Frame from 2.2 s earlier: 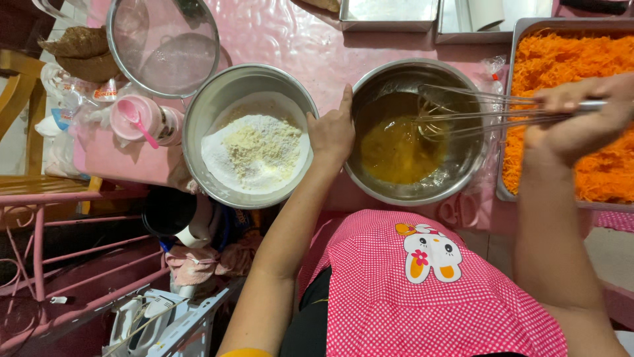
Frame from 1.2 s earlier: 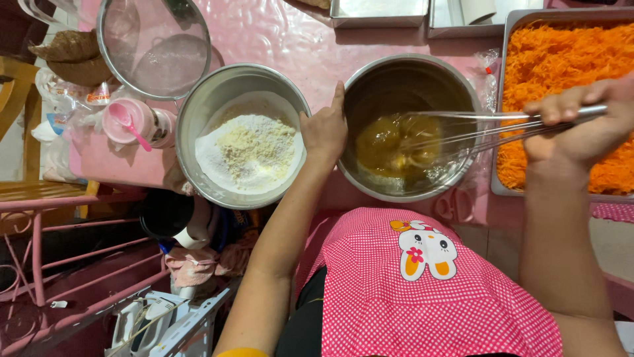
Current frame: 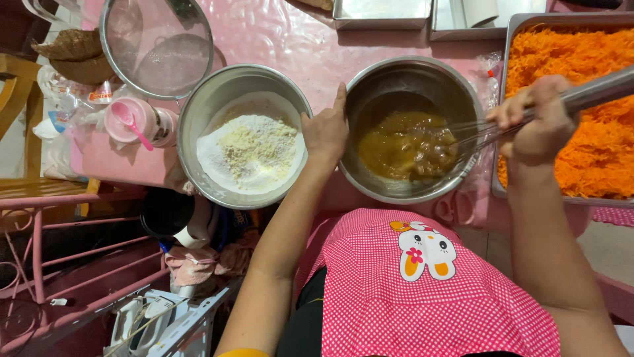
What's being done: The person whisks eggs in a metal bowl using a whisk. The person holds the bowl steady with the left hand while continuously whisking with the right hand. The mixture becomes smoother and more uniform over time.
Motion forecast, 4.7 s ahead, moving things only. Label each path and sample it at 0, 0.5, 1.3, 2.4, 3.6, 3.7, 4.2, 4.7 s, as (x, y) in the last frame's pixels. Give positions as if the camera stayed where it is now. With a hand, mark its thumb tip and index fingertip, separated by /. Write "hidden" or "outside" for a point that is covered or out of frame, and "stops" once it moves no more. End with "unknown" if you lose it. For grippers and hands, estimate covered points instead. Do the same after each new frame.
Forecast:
metal balloon whisk: (515, 119) (482, 91) (507, 103) (525, 111) (494, 81) (474, 83) (500, 120) (489, 93)
right hand: (539, 78)/(532, 104) (516, 58)/(491, 76) (541, 68)/(534, 86) (604, 84)/(565, 98) (541, 49)/(514, 67) (511, 48)/(486, 69) (504, 90)/(504, 109) (533, 66)/(501, 81)

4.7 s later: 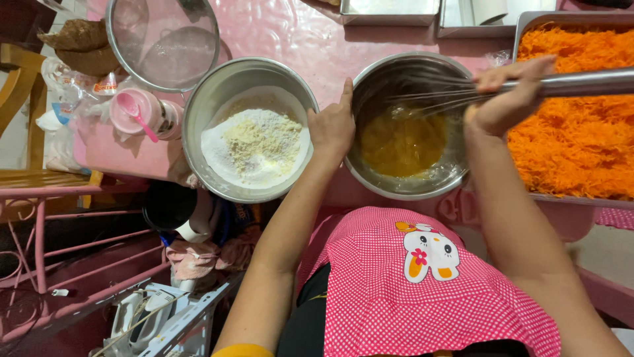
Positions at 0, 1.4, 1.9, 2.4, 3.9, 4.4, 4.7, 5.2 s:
metal balloon whisk: (500, 89) (501, 134) (560, 115) (478, 112) (531, 126) (489, 141) (529, 127) (487, 125)
left hand: (343, 110)/(350, 80) (345, 108)/(350, 77) (348, 106)/(350, 78) (349, 108)/(350, 80) (357, 133)/(347, 103) (355, 149)/(343, 107) (361, 146)/(358, 102) (354, 133)/(359, 93)
right hand: (546, 62)/(513, 77) (538, 99)/(513, 120) outside/(632, 114) (504, 82)/(484, 102) (593, 101)/(563, 115) (500, 114)/(493, 134) (580, 104)/(553, 116) (507, 98)/(489, 116)

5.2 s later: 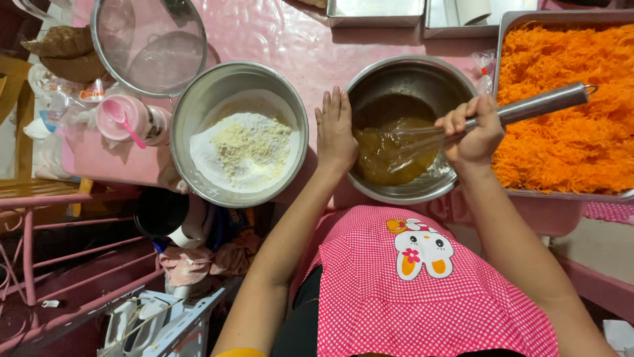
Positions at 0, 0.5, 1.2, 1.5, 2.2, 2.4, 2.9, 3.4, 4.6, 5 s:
metal balloon whisk: (471, 123) (535, 120) (522, 130) (531, 111) (510, 120) (510, 100) (494, 121) (487, 88) (478, 118) (510, 91)
right hand: (489, 96)/(472, 114) (633, 95)/(594, 109) (620, 89)/(576, 109) (630, 80)/(604, 95) (545, 83)/(532, 105) (549, 71)/(524, 85) (500, 94)/(501, 108) (527, 59)/(499, 76) (485, 87)/(480, 106) (547, 61)/(520, 75)

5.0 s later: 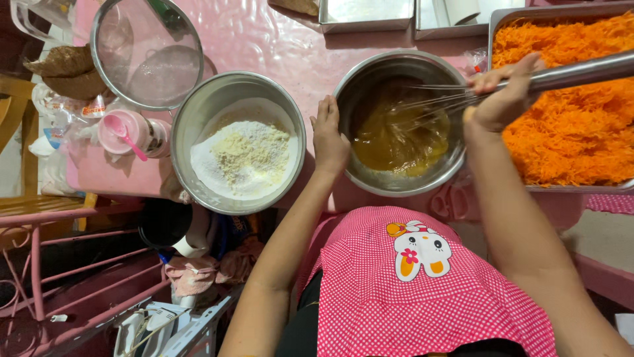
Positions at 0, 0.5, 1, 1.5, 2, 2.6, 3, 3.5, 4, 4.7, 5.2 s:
metal balloon whisk: (500, 88) (496, 119) (467, 95) (510, 106) (467, 127) (499, 91) (475, 118) (485, 83) (495, 115) (458, 111) (490, 85)
right hand: (534, 58)/(510, 72) (511, 86)/(508, 99) (494, 64)/(476, 78) (540, 61)/(535, 83) (491, 95)/(472, 119) (560, 56)/(526, 76) (476, 91)/(477, 103) (518, 50)/(494, 69) (498, 83)/(505, 98) (463, 81)/(460, 100) (521, 52)/(502, 69)

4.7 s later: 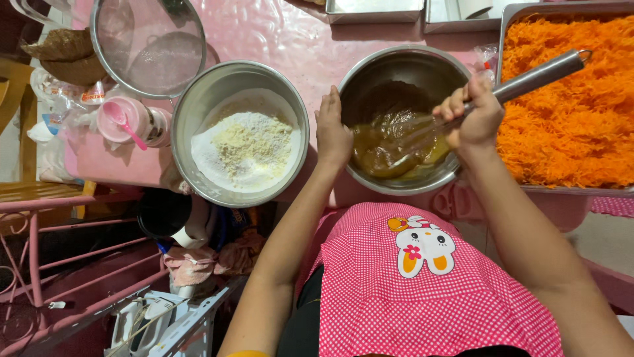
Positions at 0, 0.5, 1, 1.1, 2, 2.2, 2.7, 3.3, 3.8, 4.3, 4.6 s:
metal balloon whisk: (466, 109) (500, 84) (503, 114) (512, 106) (530, 121) (549, 111) (481, 83) (508, 86) (466, 114) (499, 91) (472, 118)
right hand: (473, 78)/(468, 98) (534, 50)/(514, 67) (510, 82)/(512, 101) (540, 64)/(534, 83) (603, 77)/(567, 99) outside/(615, 103) (510, 49)/(492, 65) (545, 36)/(537, 57) (477, 84)/(469, 104) (531, 63)/(507, 77) (490, 88)/(478, 110)

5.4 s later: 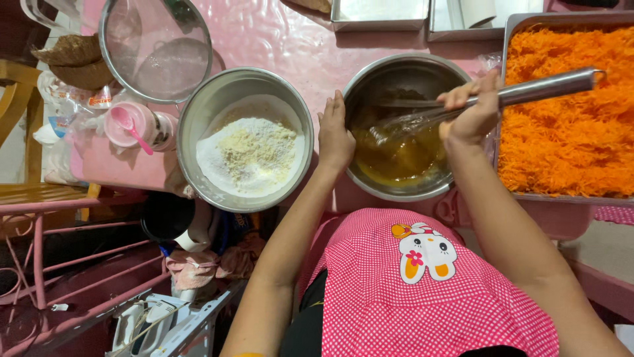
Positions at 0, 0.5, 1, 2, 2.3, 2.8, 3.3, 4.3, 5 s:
metal balloon whisk: (471, 103) (518, 100) (479, 127) (477, 119) (528, 109) (462, 97) (519, 99) (527, 121) (545, 115)
right hand: (495, 71)/(476, 88) (553, 57)/(543, 79) (495, 98)/(486, 119) (477, 89)/(481, 112) (597, 66)/(568, 90) (479, 63)/(464, 88) (560, 56)/(545, 76) (621, 78)/(594, 101) outside/(616, 113)

